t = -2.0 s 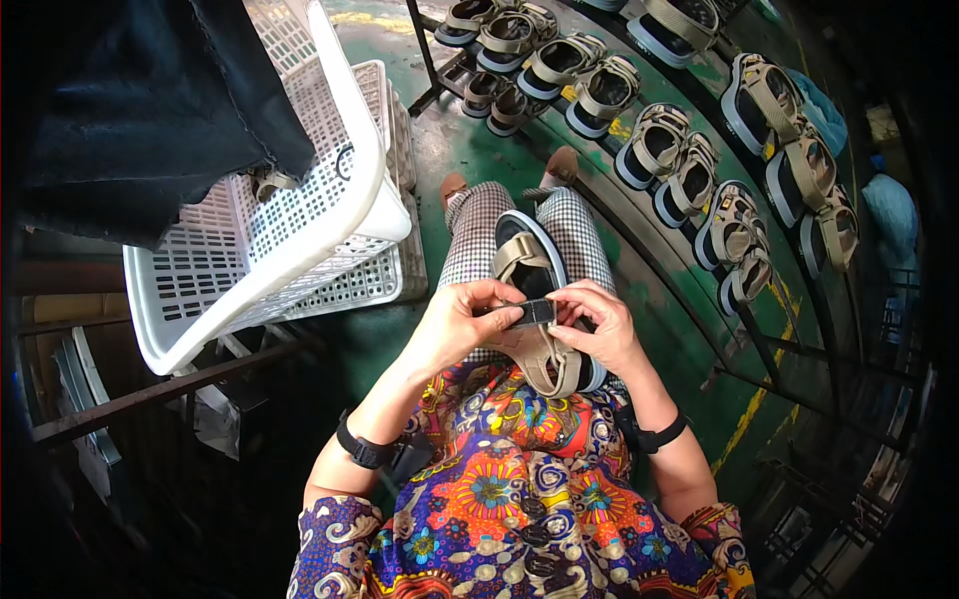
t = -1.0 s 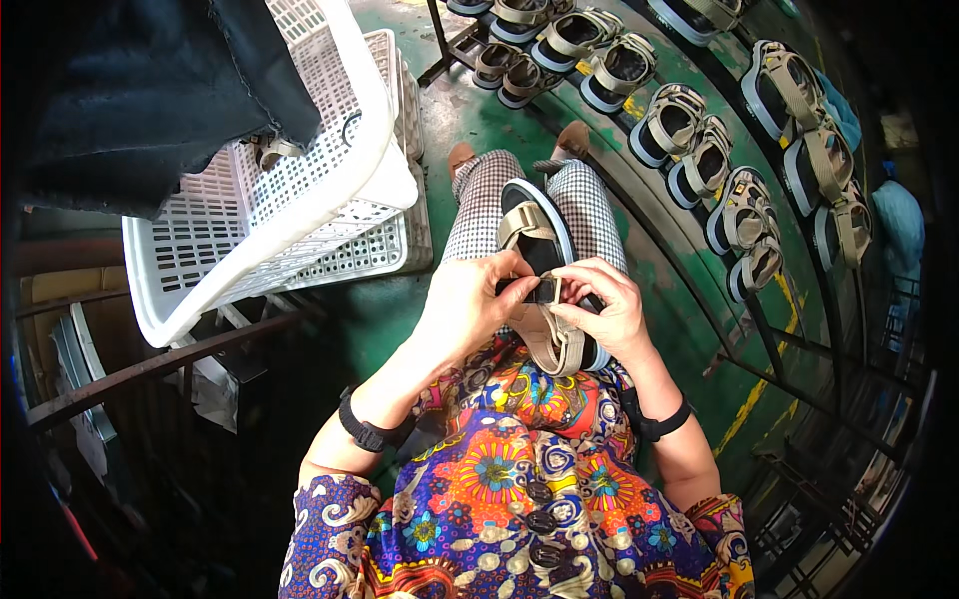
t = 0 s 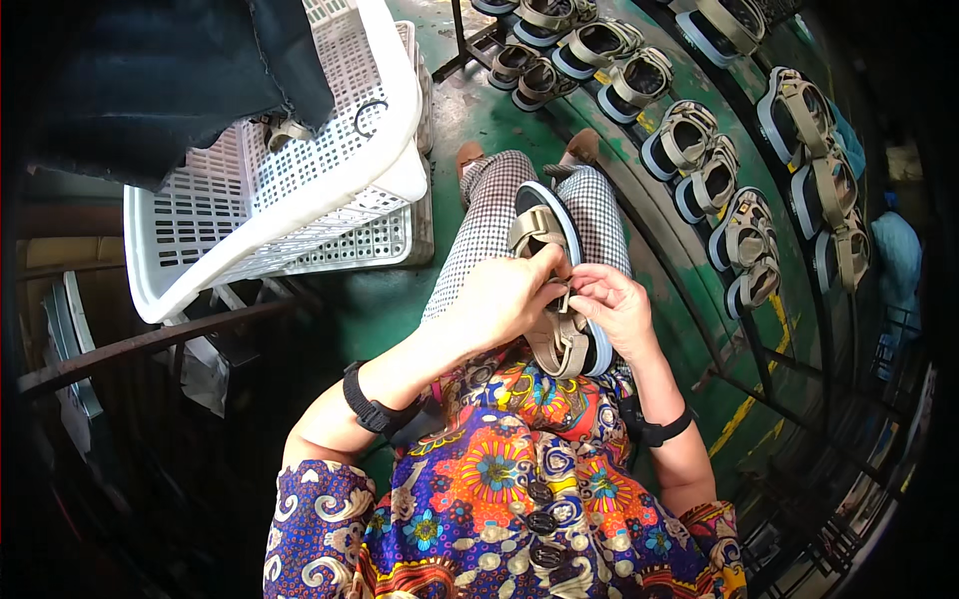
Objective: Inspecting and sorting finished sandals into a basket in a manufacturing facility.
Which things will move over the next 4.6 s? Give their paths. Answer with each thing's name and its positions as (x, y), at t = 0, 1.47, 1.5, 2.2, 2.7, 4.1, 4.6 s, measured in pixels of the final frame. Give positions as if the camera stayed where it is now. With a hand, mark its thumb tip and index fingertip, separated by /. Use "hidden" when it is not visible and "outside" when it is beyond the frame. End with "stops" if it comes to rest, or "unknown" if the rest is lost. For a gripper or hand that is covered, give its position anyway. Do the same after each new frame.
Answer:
beige strap sandal: (557, 282) (574, 272) (577, 269) (601, 263) (659, 252) (663, 205) (882, 122)
left hand: (563, 293)/(558, 268) (532, 257)/(534, 252) (536, 261)/(541, 261) (518, 210)/(561, 206) (603, 236)/(616, 205) (623, 296)/(636, 241) (659, 322)/(679, 290)
right hand: (572, 303)/(572, 268) (599, 330)/(609, 288) (601, 329)/(611, 287) (648, 314)/(624, 272) (645, 314)/(625, 279) (647, 317)/(631, 294) (847, 259)/(847, 224)

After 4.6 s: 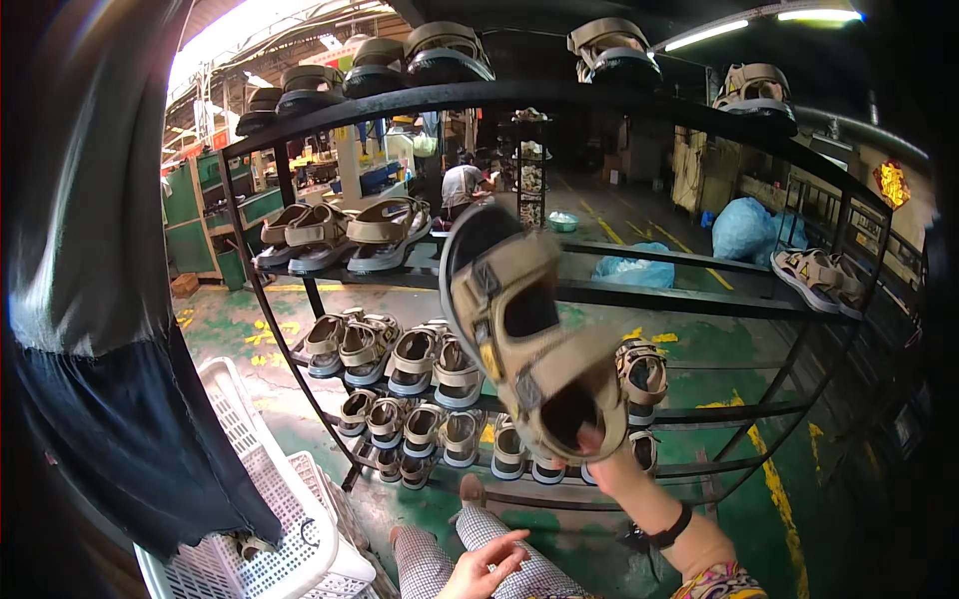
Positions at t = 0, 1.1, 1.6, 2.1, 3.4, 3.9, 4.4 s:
beige strap sandal: (252, 545) (252, 545) (254, 546) (262, 531) (443, 511) (486, 561) (472, 532)
left hand: (520, 557)/(523, 535) (183, 470)/(187, 467) (270, 552)/(265, 539) (273, 530)/(268, 522) (438, 572)/(406, 559) outside/(465, 566) (484, 576)/(448, 546)

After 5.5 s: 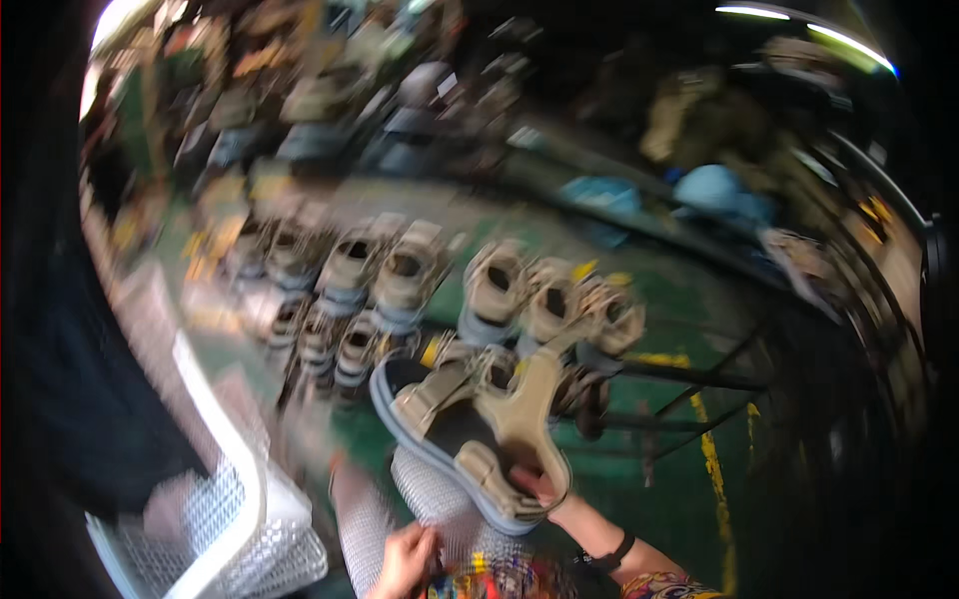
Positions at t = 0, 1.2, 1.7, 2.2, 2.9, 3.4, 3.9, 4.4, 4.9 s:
beige strap sandal: (472, 434) (874, 164) hidden hidden hidden hidden hidden hidden hidden
beige strap sandal: hidden hidden (189, 494) (189, 494) (190, 502) (175, 486) (370, 494) (422, 491) (422, 514)
left hand: (436, 532)/(440, 524) (499, 520)/(502, 510) (416, 504)/(422, 485) (152, 448)/(157, 445) (202, 494)/(203, 499) (154, 498)/(157, 493) (342, 546)/(352, 520) (420, 495)/(401, 481) (312, 459)/(309, 450)
right hand: (508, 476)/(512, 441) (876, 157)/(868, 160) unknown

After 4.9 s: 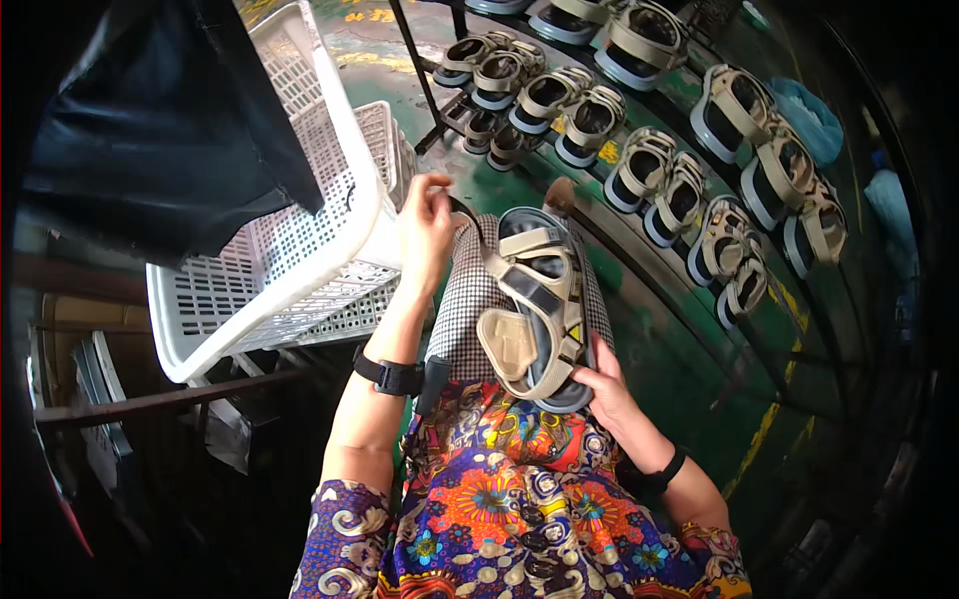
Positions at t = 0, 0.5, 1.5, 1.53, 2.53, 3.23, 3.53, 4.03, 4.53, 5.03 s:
beige strap sandal: (539, 310) (536, 312) (565, 307) (566, 307) (568, 311) (558, 314) (550, 313) (549, 310) stops
left hand: (439, 201)/(441, 189) (425, 277)/(433, 270) (548, 317)/(542, 292) (550, 316)/(542, 291) (559, 330)/(557, 303) (519, 319)/(524, 289) (451, 280)/(455, 262) (571, 302)/(582, 286) (508, 321)/(517, 293) (512, 321)/(522, 294)
right hand: (569, 368)/(574, 323) (563, 369)/(580, 325) (564, 278)/(572, 289) (563, 278)/(572, 289) (569, 307)/(584, 310) (548, 334)/(556, 305) (552, 308)/(544, 268) (605, 308)/(603, 287) (581, 317)/(581, 307) (579, 308)/(579, 311)

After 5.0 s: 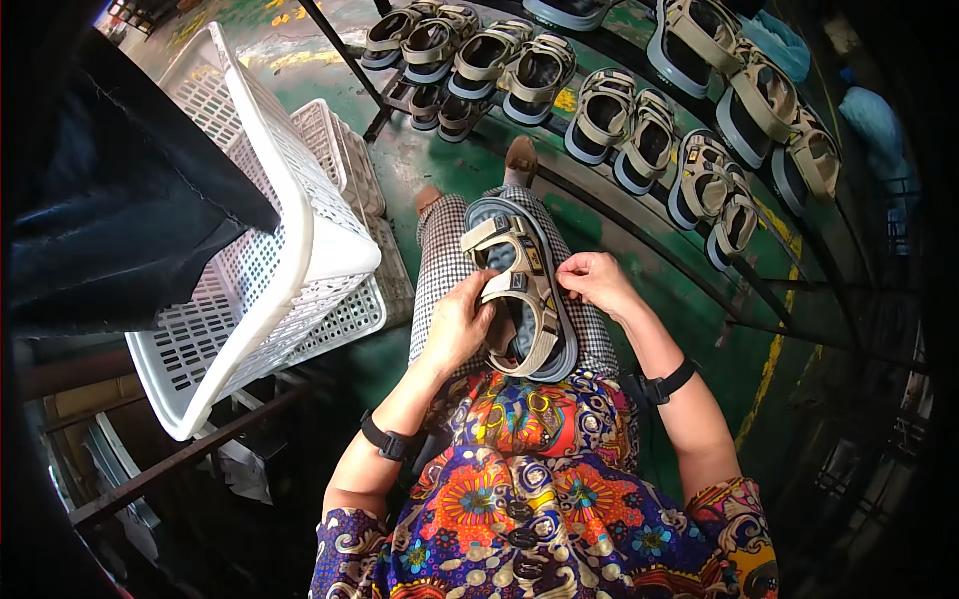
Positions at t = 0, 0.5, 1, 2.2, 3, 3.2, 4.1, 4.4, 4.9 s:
beige strap sandal: (518, 289) (517, 293) (522, 291) (648, 272) (651, 252) (630, 231) (630, 161) (631, 124) (360, 110)
left hand: (489, 305)/(494, 276) (486, 307)/(491, 283) (494, 298)/(496, 272) (439, 377)/(442, 370) (439, 391)/(437, 381) (480, 421)/(482, 407) (480, 382)/(490, 378) (446, 388)/(453, 387) (422, 386)/(426, 384)
right hand: (559, 278)/(560, 280) (566, 321)/(569, 318) (555, 340)/(564, 292) (686, 305)/(677, 294) (678, 275)/(679, 244) (661, 271)/(657, 230) (669, 193)/(653, 187) (691, 185)/(668, 170) (459, 129)/(459, 124)

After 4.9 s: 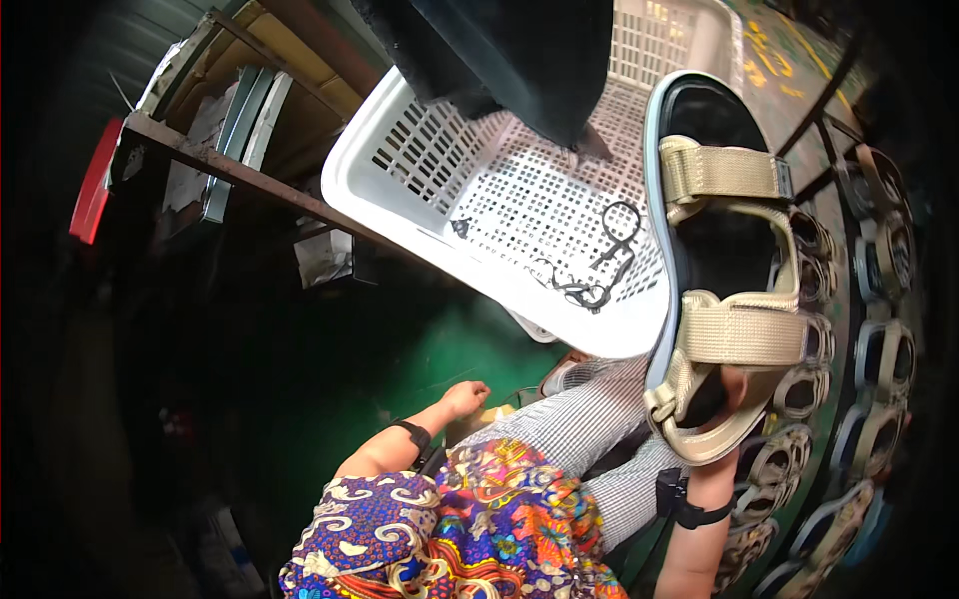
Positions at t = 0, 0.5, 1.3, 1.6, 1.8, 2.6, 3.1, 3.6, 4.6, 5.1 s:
beige strap sandal: (727, 270) (751, 227) (558, 394) (566, 375) (591, 370) (581, 285) (556, 320) (492, 463) (492, 548) (482, 551)
scissors with maroon handles: hidden hidden hidden (421, 332) (415, 340) (393, 374) (488, 400) (484, 431) (472, 507) (470, 508)
left hand: (487, 395)/(489, 393) (464, 450)/(462, 438) (417, 373)/(422, 370) (426, 338)/(426, 341) (420, 341)/(413, 342) (377, 371)/(387, 358) (487, 410)/(487, 396) (473, 495)/(478, 471) (440, 493)/(453, 486) (435, 493)/(451, 484)
right hand: (741, 398)/(741, 372) (733, 417)/(727, 400) (562, 431)/(584, 402) (557, 316)/(574, 295) (574, 283)/(585, 269) (503, 313)/(497, 305) (515, 338)/(503, 331) (522, 496)/(534, 462) (536, 565)/(536, 527) (525, 566)/(523, 529)

